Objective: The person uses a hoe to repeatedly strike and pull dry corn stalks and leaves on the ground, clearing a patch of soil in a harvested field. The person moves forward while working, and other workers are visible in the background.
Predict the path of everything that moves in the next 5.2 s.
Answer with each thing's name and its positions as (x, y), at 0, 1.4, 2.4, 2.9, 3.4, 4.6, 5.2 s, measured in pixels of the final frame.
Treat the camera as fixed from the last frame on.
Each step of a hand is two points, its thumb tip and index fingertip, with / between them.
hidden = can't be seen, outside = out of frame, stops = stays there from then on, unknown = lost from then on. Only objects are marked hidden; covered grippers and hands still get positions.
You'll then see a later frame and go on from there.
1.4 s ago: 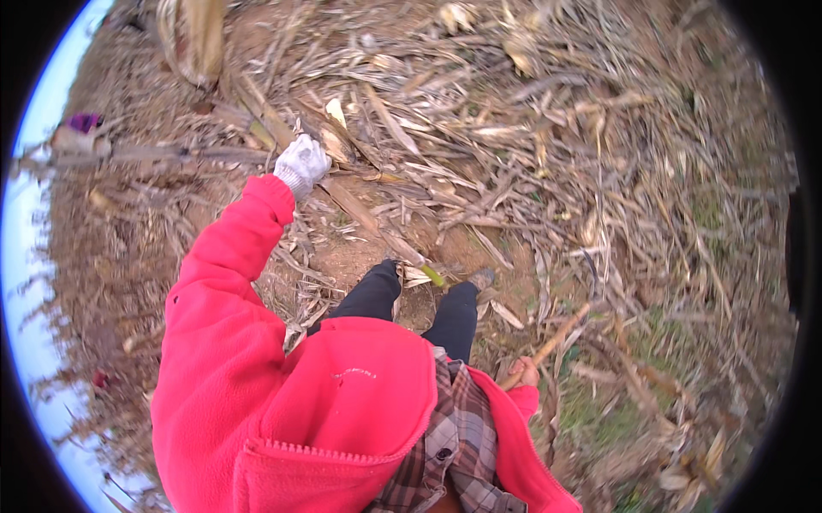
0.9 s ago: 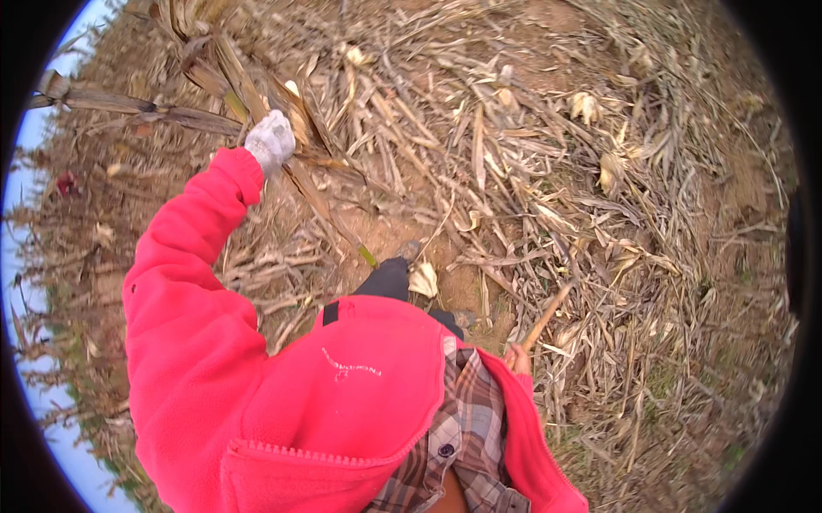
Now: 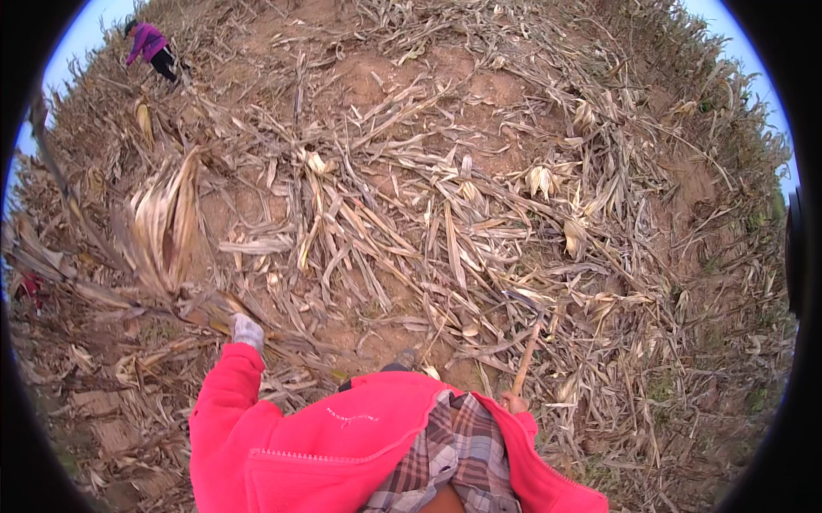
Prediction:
bunch of dry corn stalks: (205, 312) outside outside outside outside outside outside
wooden-handled sickle: (529, 349) (485, 132) (440, 25) (458, 13) (454, 17) (470, 70) (481, 163)
left hand: (254, 335)/(249, 330) (313, 42)/(313, 42) outside outside outside (402, 18)/(404, 20) (410, 31)/(411, 35)
right hand: (502, 390)/(504, 396) (483, 179)/(487, 182) (458, 53)/(462, 53) (477, 34)/(481, 37) (457, 27)/(461, 30) (451, 65)/(448, 67) (472, 153)/(467, 155)

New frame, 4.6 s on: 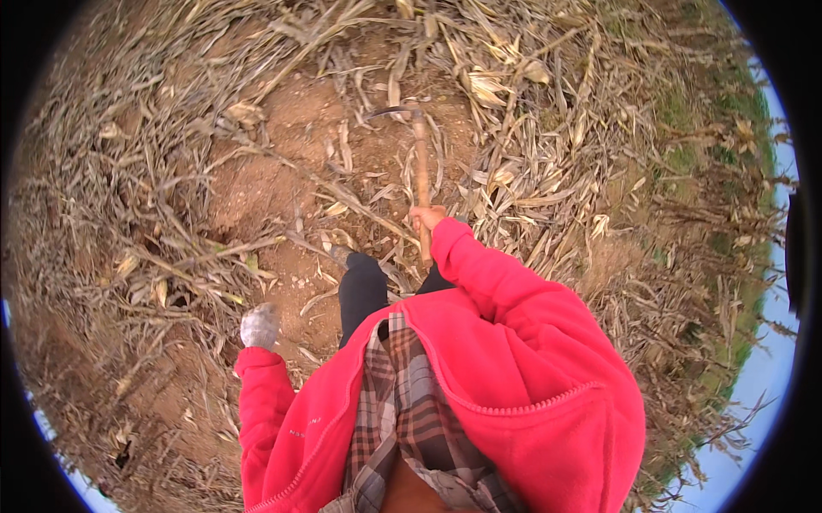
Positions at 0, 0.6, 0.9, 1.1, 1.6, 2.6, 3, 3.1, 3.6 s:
wooden-handled sickle: (423, 177) (517, 172) (532, 174) (526, 177) (508, 252) (406, 342) (465, 361) (465, 364) (413, 382)
left hand: (274, 317)/(273, 310) (375, 305)/(367, 297) (387, 249)/(387, 238) (368, 248)/(369, 238) (322, 235)/(323, 225) (365, 183)/(373, 179) (384, 180)/(395, 179) (382, 183)/(390, 182) (395, 231)/(401, 223)
right hand: (411, 212)/(414, 216) (507, 180)/(505, 185) (515, 192)/(514, 196) (506, 198)/(504, 203) (473, 276)/(475, 278) (369, 337)/(369, 342) (423, 340)/(418, 342) (431, 342)/(426, 344) (414, 360)/(409, 357)

